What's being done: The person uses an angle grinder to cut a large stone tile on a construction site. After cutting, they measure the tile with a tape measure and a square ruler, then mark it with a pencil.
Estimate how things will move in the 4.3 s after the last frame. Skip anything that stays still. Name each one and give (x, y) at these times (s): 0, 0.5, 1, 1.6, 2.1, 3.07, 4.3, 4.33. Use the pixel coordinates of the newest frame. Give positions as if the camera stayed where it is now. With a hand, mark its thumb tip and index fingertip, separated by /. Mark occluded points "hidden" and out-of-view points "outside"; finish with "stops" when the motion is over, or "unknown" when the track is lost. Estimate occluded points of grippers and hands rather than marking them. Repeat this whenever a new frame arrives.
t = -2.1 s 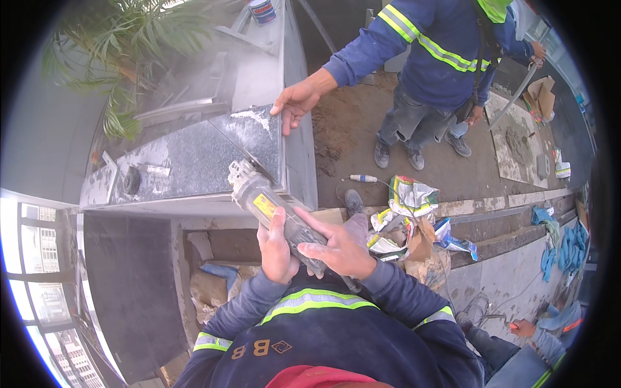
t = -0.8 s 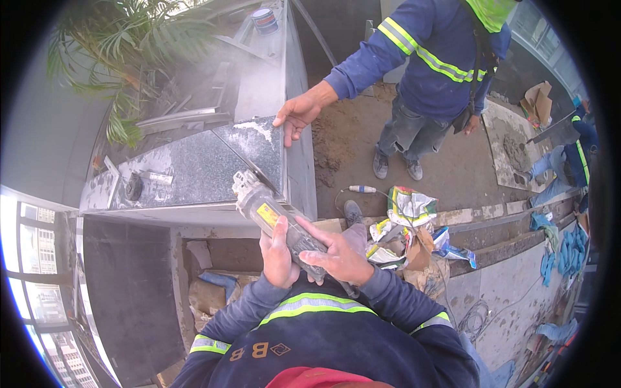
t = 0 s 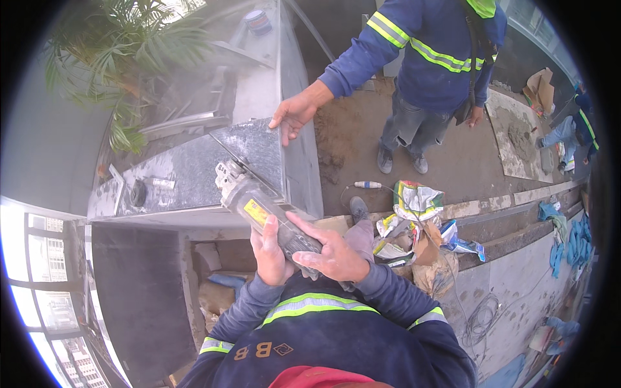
grey angle grinder: (266, 217) (270, 219) (268, 223) (269, 224) (270, 225) (257, 206) (217, 160) (218, 160)
left hand: (265, 218)/(273, 206) (268, 218)/(279, 212) (268, 220)/(280, 214) (268, 222)/(280, 218) (268, 224)/(280, 221) (254, 204)/(267, 200) (212, 157)/(225, 158) (216, 156)/(228, 156)
right hand: (297, 261)/(289, 216) (300, 256)/(292, 218) (298, 260)/(292, 223) (298, 261)/(293, 218) (298, 262)/(294, 219) (284, 240)/(277, 205) (227, 184)/(231, 158) (232, 184)/(236, 155)

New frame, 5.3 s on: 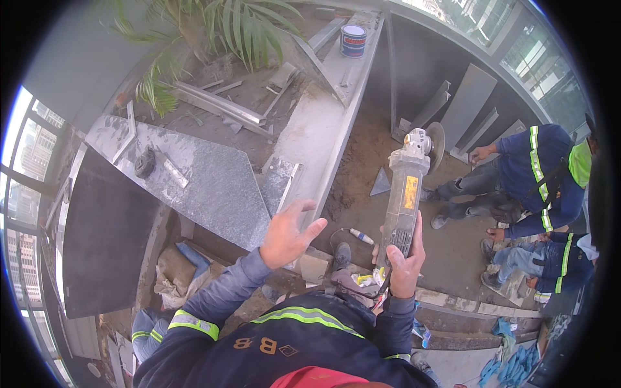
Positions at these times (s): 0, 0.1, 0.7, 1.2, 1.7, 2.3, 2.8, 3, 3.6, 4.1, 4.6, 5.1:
grey angle grinder: (407, 192) (429, 186) (497, 185) (504, 183) (493, 162) (121, 328) (121, 328) (121, 328) (121, 328) (121, 328) hidden hidden
left hand: (325, 224)/(314, 203) (302, 218)/(290, 193) (304, 193)/(294, 163) (244, 203)/(228, 180) (235, 228)/(215, 212) (183, 288)/(169, 283) (159, 321)/(153, 318) (163, 321)/(157, 317) (187, 318)/(179, 312) (179, 315)/(171, 311) (134, 233)/(126, 228) (112, 200)/(105, 197)
right hand: (392, 246)/(414, 212) (411, 232)/(437, 205) (473, 211)/(497, 206) (485, 207)/(507, 202) (481, 185)/(499, 182) (314, 194)/(328, 171) (333, 179)/(347, 166) (335, 180)/(348, 167) (340, 177)/(353, 166) (340, 182)/(352, 171) (361, 199)/(370, 186) (198, 77)/(215, 51)

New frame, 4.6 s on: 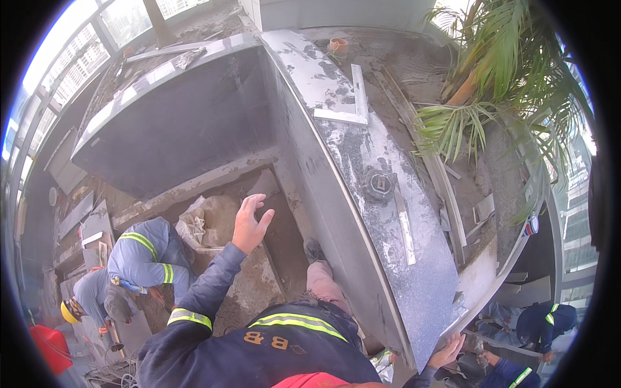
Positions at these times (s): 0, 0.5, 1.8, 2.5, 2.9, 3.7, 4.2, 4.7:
left hand: (271, 214)/(263, 197) (271, 151)/(264, 136) (247, 55)/(247, 46) (266, 44)/(260, 37) (286, 48)/(274, 40) (313, 48)/(318, 42) (265, 52)/(269, 46) (247, 39)/(249, 37)
right hand: (461, 342)/(466, 335) (511, 221)/(526, 214) (335, 51)/(346, 44) (326, 54)/(338, 45) (336, 56)/(344, 48) (349, 47)/(353, 54) (308, 34)/(314, 32) (294, 51)/(304, 44)

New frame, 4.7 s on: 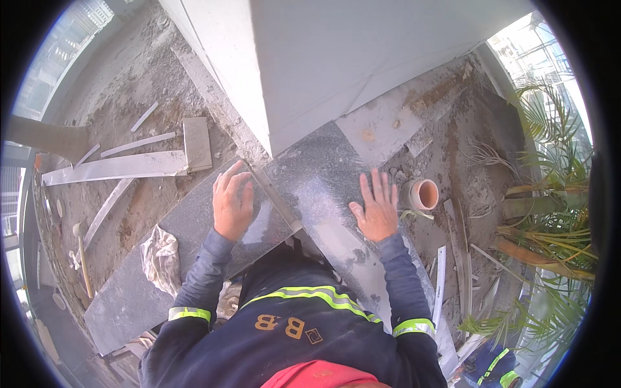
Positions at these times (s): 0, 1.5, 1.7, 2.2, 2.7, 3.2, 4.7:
left hand: (246, 187)/(247, 177) (330, 148)/(336, 135) (325, 160)/(328, 138) (341, 182)/(345, 162) (338, 210)/(344, 189) (335, 199)/(337, 166) (224, 169)/(224, 158)
right hand: (350, 204)/(363, 177) (282, 240)/(294, 206) (304, 235)/(322, 202) (351, 238)/(370, 215) (395, 240)/(415, 226) (395, 232)/(413, 208) (327, 167)/(336, 145)

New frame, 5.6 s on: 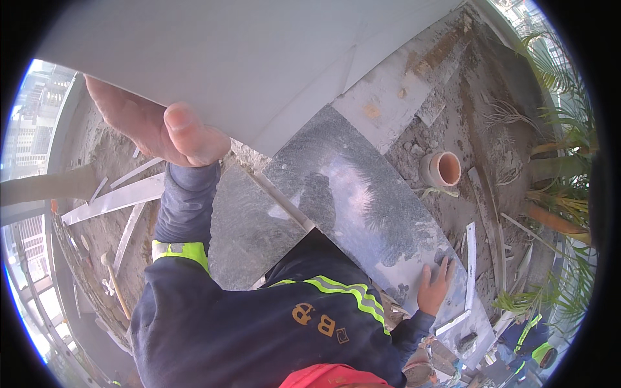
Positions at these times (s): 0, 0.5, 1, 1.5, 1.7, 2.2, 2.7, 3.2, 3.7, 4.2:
black tape measure with green tape: (467, 342) (467, 342) (467, 342) (467, 342) (469, 343) (463, 341) (429, 273) (416, 301) (412, 287) (461, 305)
left hand: (170, 114)/(101, 42) (229, 139)/(176, 89) (395, 195)/(405, 180) (416, 223)/(427, 210) (408, 226)/(419, 213) (408, 257)/(421, 244) (425, 271)/(425, 254) (410, 303)/(431, 276) (397, 244)/(392, 234) (360, 103)/(361, 104)
right hand: (427, 268)/(447, 257) (425, 247)/(448, 241) (458, 286)/(484, 287) (465, 332)/(472, 342) (467, 336)/(472, 347) (460, 336)/(468, 341) (413, 271)/(448, 249) (436, 297)/(418, 249) (397, 289)/(416, 258) (461, 281)/(462, 281)

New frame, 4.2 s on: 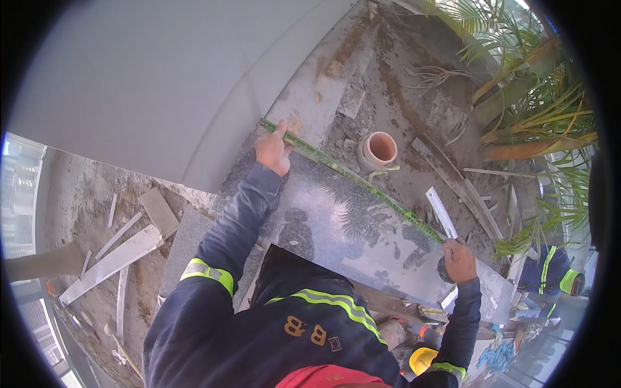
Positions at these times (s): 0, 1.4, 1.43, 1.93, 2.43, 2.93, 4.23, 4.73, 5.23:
black tape measure with green tape: (447, 269) (437, 254) (437, 253) (454, 250) (437, 277) (435, 265) (419, 257) (408, 238) (371, 217)
left hand: (283, 122)/(286, 122) (290, 146)/(293, 144) (290, 146)/(292, 144) (321, 136)/(319, 131) (283, 193)/(285, 186) (294, 154)/(294, 151) (305, 160)/(302, 157) (285, 153)/(283, 150) (268, 138)/(264, 135)
right hand: (445, 248)/(447, 248) (433, 234)/(437, 236) (434, 234)/(437, 236) (456, 230)/(459, 235) (444, 255)/(447, 258) (439, 244)/(444, 250) (418, 234)/(422, 224) (473, 282)/(482, 275) (480, 292)/(483, 287)

